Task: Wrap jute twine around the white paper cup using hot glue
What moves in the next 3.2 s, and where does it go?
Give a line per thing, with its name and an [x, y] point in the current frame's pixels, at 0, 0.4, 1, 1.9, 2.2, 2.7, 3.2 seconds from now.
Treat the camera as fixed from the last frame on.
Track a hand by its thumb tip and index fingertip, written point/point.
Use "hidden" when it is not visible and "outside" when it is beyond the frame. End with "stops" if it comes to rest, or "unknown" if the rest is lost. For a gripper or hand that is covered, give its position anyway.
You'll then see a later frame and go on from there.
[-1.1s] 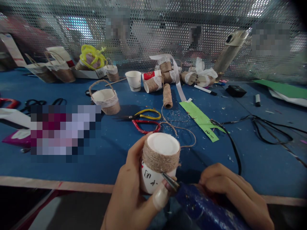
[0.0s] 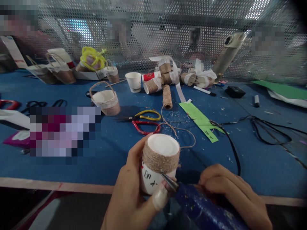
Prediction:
blue hot glue gun: [204, 209] [204, 209] [203, 209] [203, 210] [203, 210] [211, 202] [218, 195]
left hand: [167, 179]/[154, 138] [167, 179]/[154, 138] [170, 179]/[157, 138] [170, 177]/[155, 139] [171, 177]/[156, 139] [168, 163]/[152, 139] [168, 163]/[151, 140]

